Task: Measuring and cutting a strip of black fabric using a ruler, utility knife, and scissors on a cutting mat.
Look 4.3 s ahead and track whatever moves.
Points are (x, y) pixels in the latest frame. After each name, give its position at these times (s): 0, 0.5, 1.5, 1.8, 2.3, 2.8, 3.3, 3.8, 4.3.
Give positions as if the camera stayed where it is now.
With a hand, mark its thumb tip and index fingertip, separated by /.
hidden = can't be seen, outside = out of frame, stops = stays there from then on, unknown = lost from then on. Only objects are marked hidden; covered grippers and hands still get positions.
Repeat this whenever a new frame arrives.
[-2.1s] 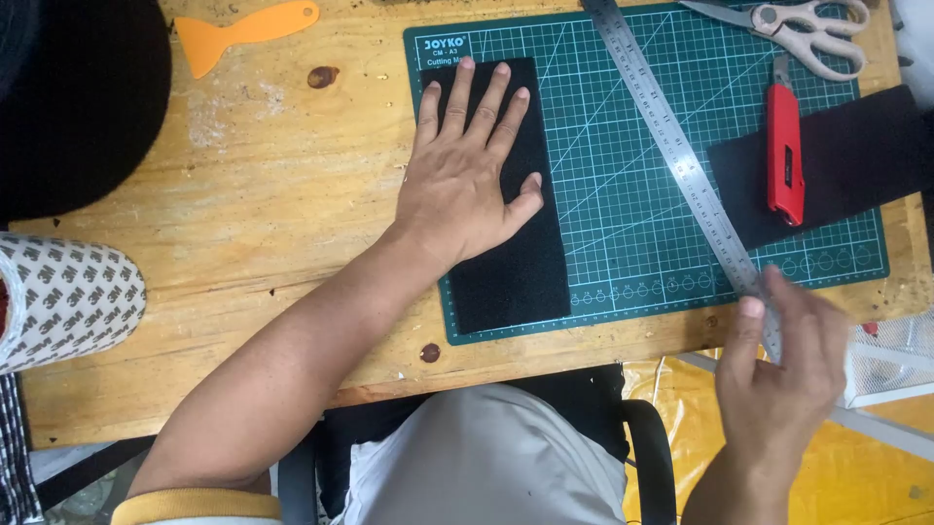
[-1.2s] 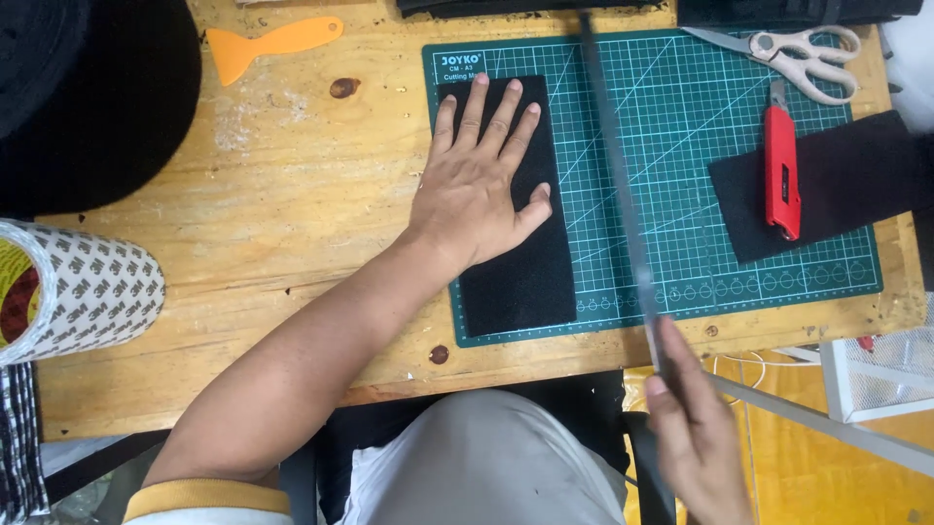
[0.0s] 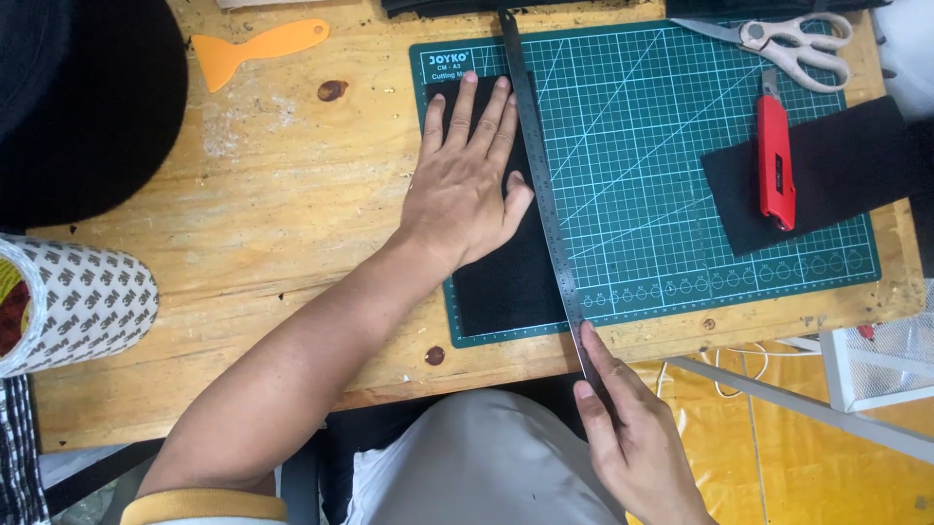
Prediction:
steel ruler: (553, 233) (556, 226) (547, 229) (540, 235) (532, 232) stops
left hand: (525, 172)/(513, 97) (540, 162)/(514, 87) (553, 174)/(511, 84) (548, 168)/(509, 83) (536, 160)/(503, 84) (538, 170)/(511, 93) stops
right hand: (583, 390)/(585, 327) (579, 387)/(586, 323) (589, 403)/(578, 338) (569, 400)/(571, 334) (539, 416)/(559, 337) (533, 394)/(551, 338) (477, 399)/(473, 339) (526, 407)/(512, 361) (538, 403)/(518, 360)

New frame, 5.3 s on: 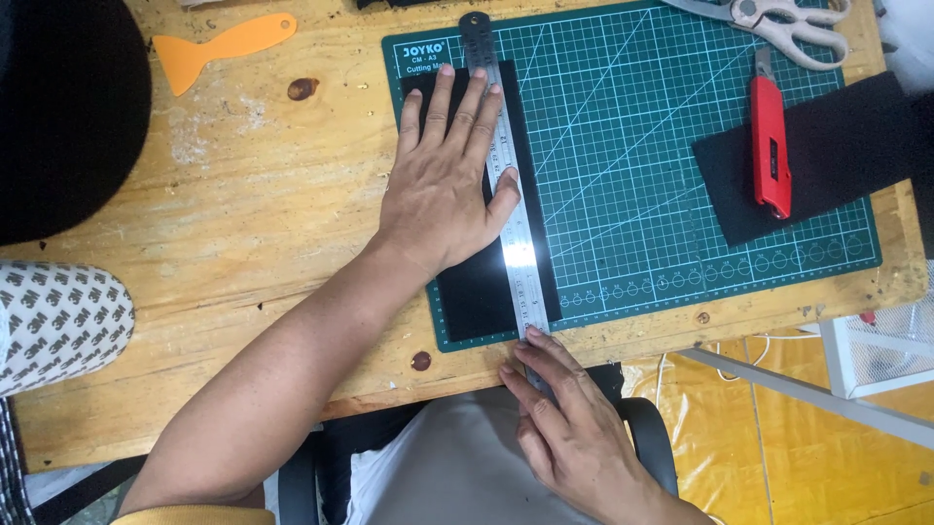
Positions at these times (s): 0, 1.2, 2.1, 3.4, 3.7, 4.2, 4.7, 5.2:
left hand: (517, 169)/(497, 86) (520, 167)/(500, 91) (521, 170)/(501, 93) (524, 169)/(501, 93) (522, 169)/(500, 93) (525, 172)/(503, 93) (525, 171)/(503, 95) (525, 171)/(508, 117)
right hand: (529, 407)/(502, 367) (529, 405)/(506, 364) (530, 405)/(509, 364) (537, 377)/(515, 354) (546, 353)/(512, 320) (533, 356)/(517, 291) stops

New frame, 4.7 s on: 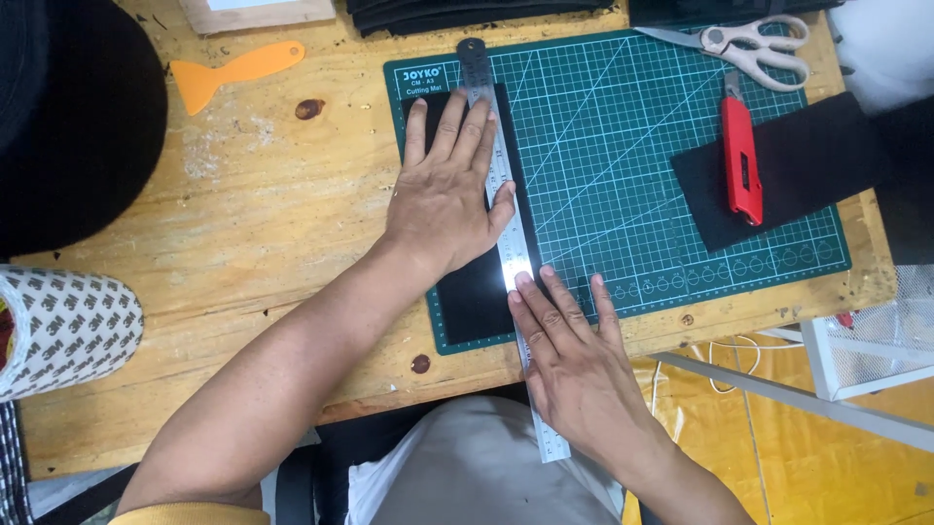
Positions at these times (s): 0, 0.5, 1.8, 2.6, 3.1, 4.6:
red utility knife: (740, 155) (740, 155) (740, 155) (737, 144) (756, 139) (679, 166)
left hand: (516, 183)/(494, 114) (516, 183)/(498, 134) (521, 255)/(500, 134) stops
right hand: (527, 362)/(510, 296) (528, 360)/(511, 297) (532, 349)/(507, 289) (720, 174)/(756, 139) (745, 161)/(771, 132) (658, 198)/(701, 153)

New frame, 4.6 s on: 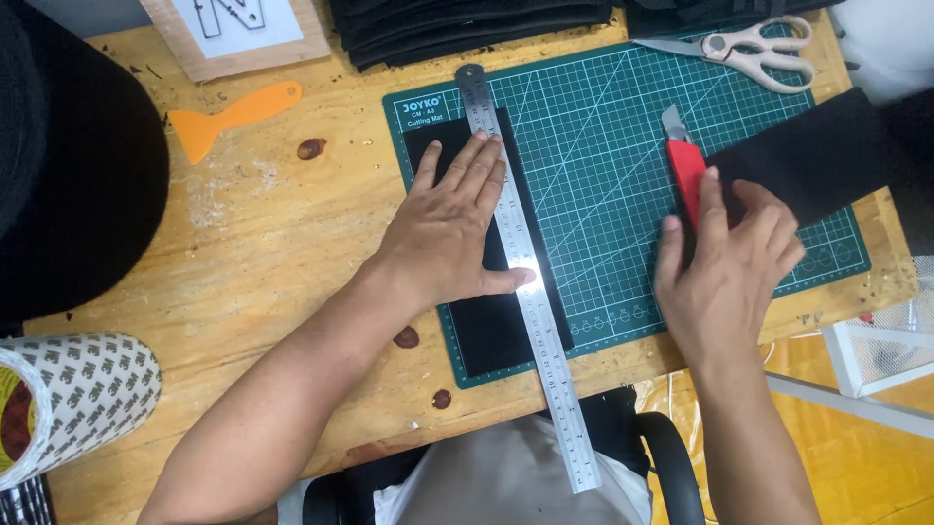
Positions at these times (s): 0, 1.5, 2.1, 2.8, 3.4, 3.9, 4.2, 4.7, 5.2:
right hand: (671, 217)/(713, 170) (549, 368)/(535, 318) (549, 367)/(535, 317) (562, 376)/(558, 323) (557, 428)/(590, 409) (565, 411)/(584, 412) (567, 409)/(582, 411) (569, 410)/(583, 413) (679, 274)/(707, 239)

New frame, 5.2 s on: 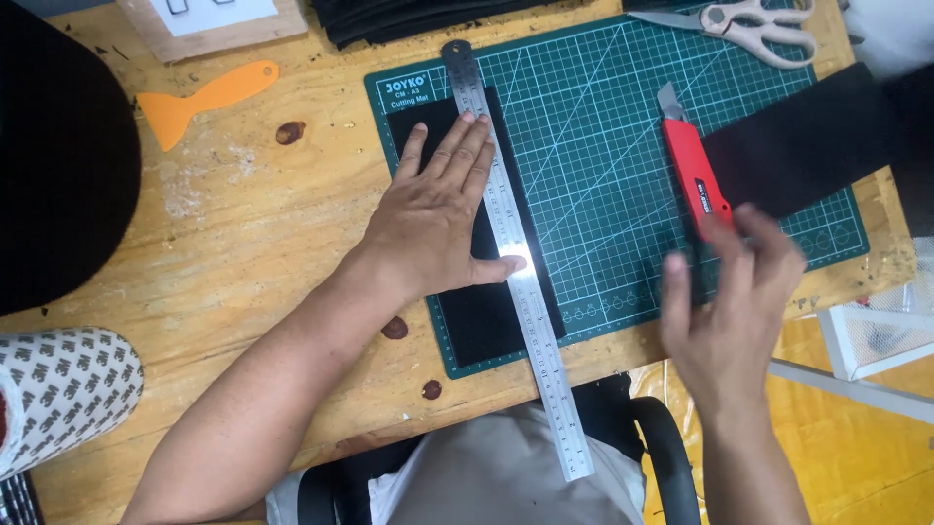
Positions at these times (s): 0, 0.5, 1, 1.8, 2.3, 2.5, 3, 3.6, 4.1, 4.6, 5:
red utility knife: (695, 171) (686, 162) (545, 171) (506, 148) (502, 147) (498, 147) (499, 146) (498, 146) (497, 148) (499, 153) (501, 158)
right hand: (672, 258)/(702, 221) (680, 191)/(709, 143) (539, 204)/(552, 141) (505, 177)/(515, 111) (500, 176)/(509, 112) (496, 175)/(506, 113) (497, 173)/(504, 112) (497, 177)/(503, 113) (497, 183)/(503, 118) (499, 189)/(505, 124) (502, 195)/(510, 134)

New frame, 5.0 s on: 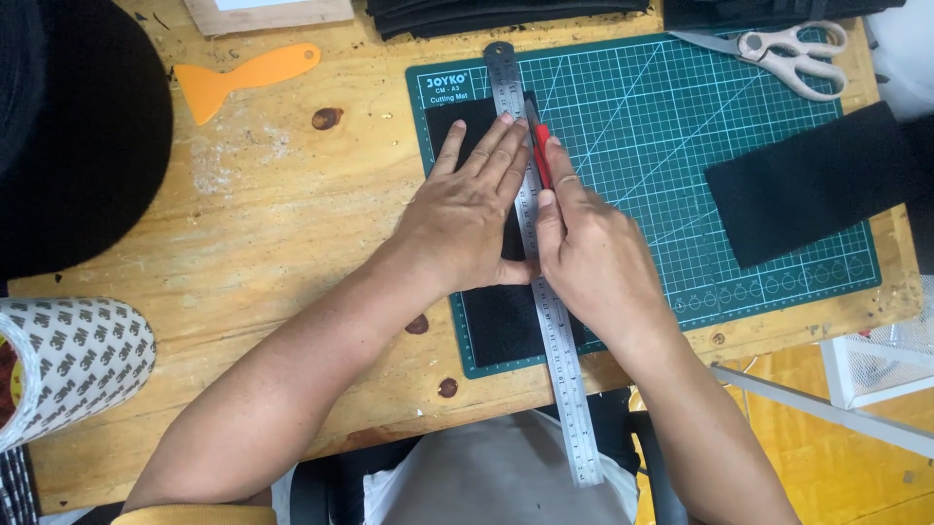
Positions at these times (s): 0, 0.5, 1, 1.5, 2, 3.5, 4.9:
red utility knife: (544, 163) (545, 172) (545, 181) (550, 194) (554, 211) (561, 251) (569, 287)
right hand: (542, 200)/(552, 141) (542, 212)/(552, 150) (544, 221)/(554, 160) (549, 237)/(559, 176) (554, 256)/(560, 193) (561, 298)/(569, 234) (569, 339)/(575, 275)

